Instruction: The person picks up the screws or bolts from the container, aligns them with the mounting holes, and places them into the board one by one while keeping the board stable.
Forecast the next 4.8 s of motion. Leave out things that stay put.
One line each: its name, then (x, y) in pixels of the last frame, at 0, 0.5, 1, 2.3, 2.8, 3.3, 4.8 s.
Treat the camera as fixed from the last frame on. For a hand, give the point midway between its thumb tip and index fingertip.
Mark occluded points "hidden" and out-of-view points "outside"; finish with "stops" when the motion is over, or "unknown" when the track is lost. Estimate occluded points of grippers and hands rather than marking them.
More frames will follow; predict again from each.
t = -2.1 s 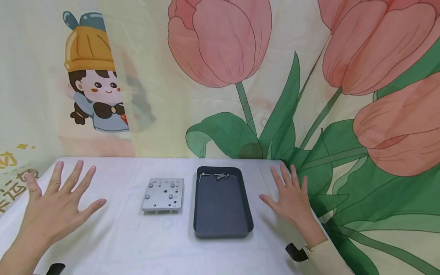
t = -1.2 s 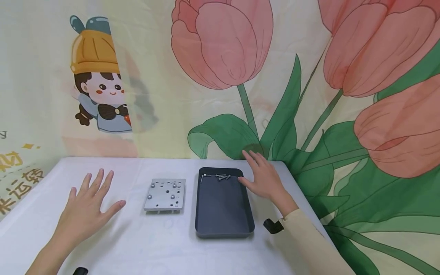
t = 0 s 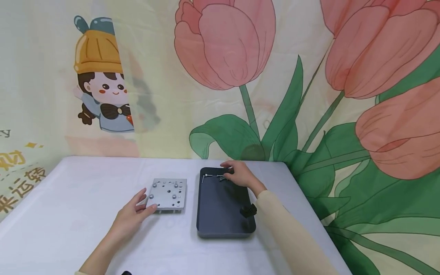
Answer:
silver screw: (223, 179) (223, 179) (222, 179) (222, 180) (222, 177) (218, 174) (168, 176)
right hand: (221, 171) (220, 176) (220, 179) (219, 180) (220, 175) (217, 172) (165, 173)

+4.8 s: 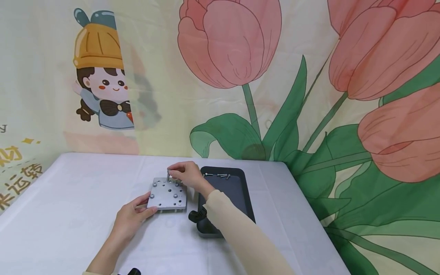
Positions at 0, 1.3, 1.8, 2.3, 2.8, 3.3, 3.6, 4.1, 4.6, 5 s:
silver screw: (168, 175) (159, 179) stops
silver screw: (228, 176) (228, 176) (228, 176) (226, 177) (225, 177) (223, 178) (224, 179) (223, 178) (217, 174) (206, 172)
right hand: (166, 172) (155, 178) (166, 173) (204, 166) (220, 174) (221, 178) (220, 180) (219, 178) (214, 174) (205, 170)

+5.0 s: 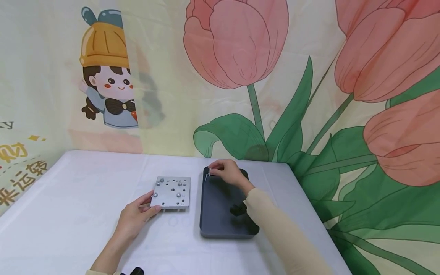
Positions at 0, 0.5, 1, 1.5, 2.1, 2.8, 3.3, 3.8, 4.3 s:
silver screw: (209, 172) (192, 173) (180, 175) (173, 178) stops
right hand: (208, 171) (190, 171) (177, 174) (171, 176) (171, 179) (174, 177) (207, 171) (216, 186) (216, 187)

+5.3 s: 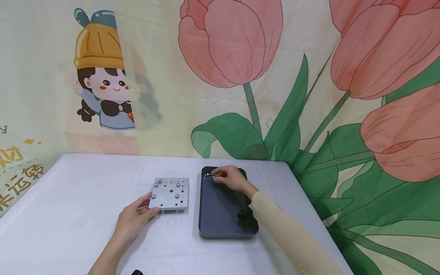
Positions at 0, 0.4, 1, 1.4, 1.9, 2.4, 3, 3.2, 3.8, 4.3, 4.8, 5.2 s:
silver screw: (214, 176) (209, 175) (195, 174) (186, 176) (183, 179) stops
right hand: (211, 178) (207, 175) (193, 174) (183, 175) (181, 179) (180, 180) (182, 178) (189, 172) (215, 169) (219, 174) (221, 180) (221, 181)

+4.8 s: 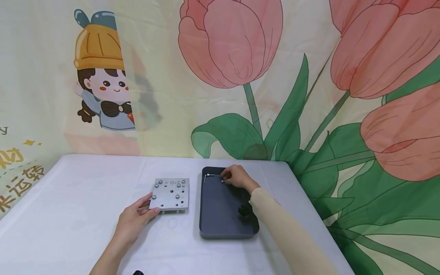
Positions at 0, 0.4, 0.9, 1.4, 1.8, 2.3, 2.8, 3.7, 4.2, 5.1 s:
silver screw: (223, 180) (224, 181) (220, 177) (212, 177) (202, 176) (192, 180) (186, 184) (183, 189) stops
right hand: (221, 180) (221, 182) (218, 177) (209, 176) (199, 175) (189, 178) (182, 183) (179, 190) (183, 187) (209, 176)

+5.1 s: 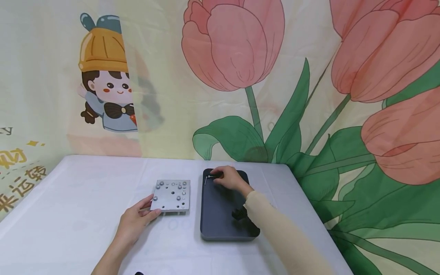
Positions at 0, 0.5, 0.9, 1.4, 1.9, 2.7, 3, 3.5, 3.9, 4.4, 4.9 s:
silver screw: (211, 176) (212, 179) (212, 182) (212, 183) (210, 180) (196, 185) (191, 189) (186, 197) (183, 201) stops
right hand: (210, 178) (209, 179) (210, 183) (210, 183) (207, 180) (194, 184) (188, 189) (184, 198) (181, 202) stops

